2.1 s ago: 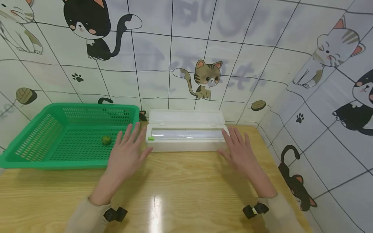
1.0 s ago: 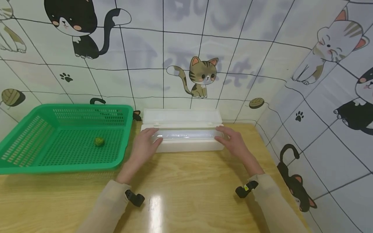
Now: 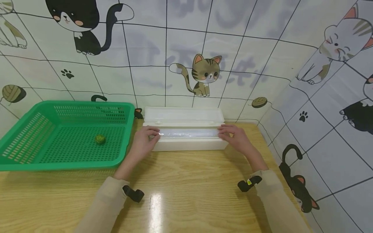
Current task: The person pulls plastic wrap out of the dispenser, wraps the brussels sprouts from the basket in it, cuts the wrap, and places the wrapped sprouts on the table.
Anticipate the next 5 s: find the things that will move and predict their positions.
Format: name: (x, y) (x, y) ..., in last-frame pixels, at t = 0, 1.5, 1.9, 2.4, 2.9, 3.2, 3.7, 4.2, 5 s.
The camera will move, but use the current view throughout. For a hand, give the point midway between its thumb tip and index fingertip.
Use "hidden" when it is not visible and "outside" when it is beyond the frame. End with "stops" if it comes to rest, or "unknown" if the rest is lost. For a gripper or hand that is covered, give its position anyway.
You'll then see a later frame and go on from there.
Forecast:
clear plastic wrap: (189, 134) (191, 130) (190, 127) (190, 126) (191, 125) (191, 124) (194, 126) (196, 131) (199, 147)
left hand: (161, 136) (159, 120) (158, 119) (158, 116) (157, 112) (158, 111) (158, 112) (156, 120) (160, 151)
right hand: (221, 134) (227, 122) (229, 120) (232, 117) (236, 115) (240, 114) (247, 118) (254, 124) (262, 152)

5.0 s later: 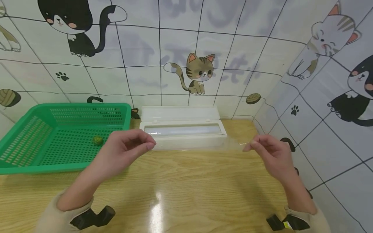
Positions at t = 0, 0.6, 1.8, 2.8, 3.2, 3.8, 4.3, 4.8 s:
clear plastic wrap: (194, 142) (191, 160) (188, 165) (185, 168) stops
left hand: (156, 148) (159, 184) (158, 195) (150, 197) (139, 173) (114, 125) (100, 117) (101, 123)
right hand: (255, 146) (240, 179) (224, 190) (224, 191) (224, 192) stops

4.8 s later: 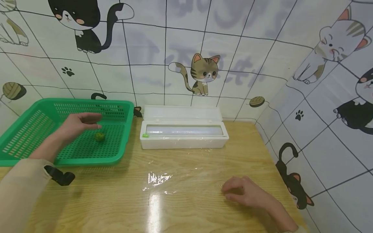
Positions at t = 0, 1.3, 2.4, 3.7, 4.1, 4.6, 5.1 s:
green brussels sprout: (100, 137) (104, 135) (107, 137) (142, 129) (167, 149) (185, 163) (193, 171)
left hand: (104, 120) (105, 134) (110, 135) (142, 128) (169, 150) (188, 164) (196, 173)

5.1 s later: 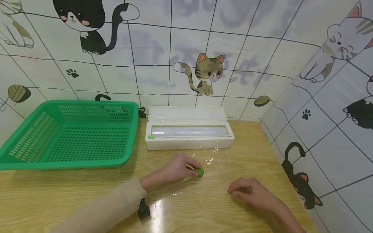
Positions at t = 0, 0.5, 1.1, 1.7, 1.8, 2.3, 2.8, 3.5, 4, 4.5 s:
green brussels sprout: (199, 172) (201, 179) (197, 180) stops
left hand: (202, 173) (203, 181) (199, 181) (191, 177) (187, 179) (163, 191) (157, 198) (159, 186) (158, 178) (157, 176)
right hand: (233, 193) (233, 193) (234, 194) (233, 195) (233, 196) (232, 197) (232, 197) (233, 188) (232, 180) (229, 174)

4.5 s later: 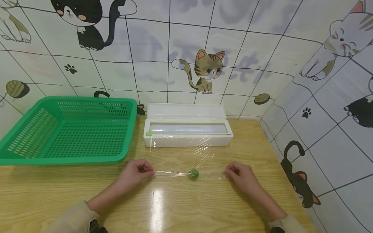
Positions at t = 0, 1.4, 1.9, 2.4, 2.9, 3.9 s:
left hand: (155, 174) (170, 175) (185, 200) (187, 192) (188, 182) (192, 171)
right hand: (228, 172) (228, 171) (224, 179) (207, 190) (203, 182) (196, 170)

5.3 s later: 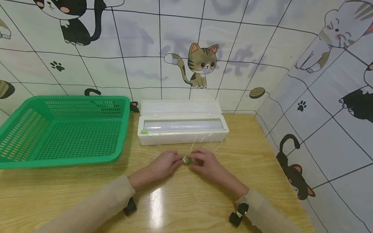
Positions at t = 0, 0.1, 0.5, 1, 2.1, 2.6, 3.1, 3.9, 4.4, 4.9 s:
clear plastic wrap: (185, 149) (185, 149) (185, 148) (184, 146) (184, 143) (184, 141) (184, 141) (183, 142) (183, 142) (181, 144)
green brussels sprout: (186, 160) (186, 159) (185, 158) (185, 156) (183, 151) (185, 148) stops
left hand: (186, 160) (186, 159) (182, 161) (186, 158) (185, 149) (186, 150) (184, 147) (181, 147) (179, 147) (166, 148)
right hand: (190, 163) (190, 162) (189, 159) (188, 155) (188, 152) (187, 148) (189, 146) (191, 147) (192, 147) (196, 148)

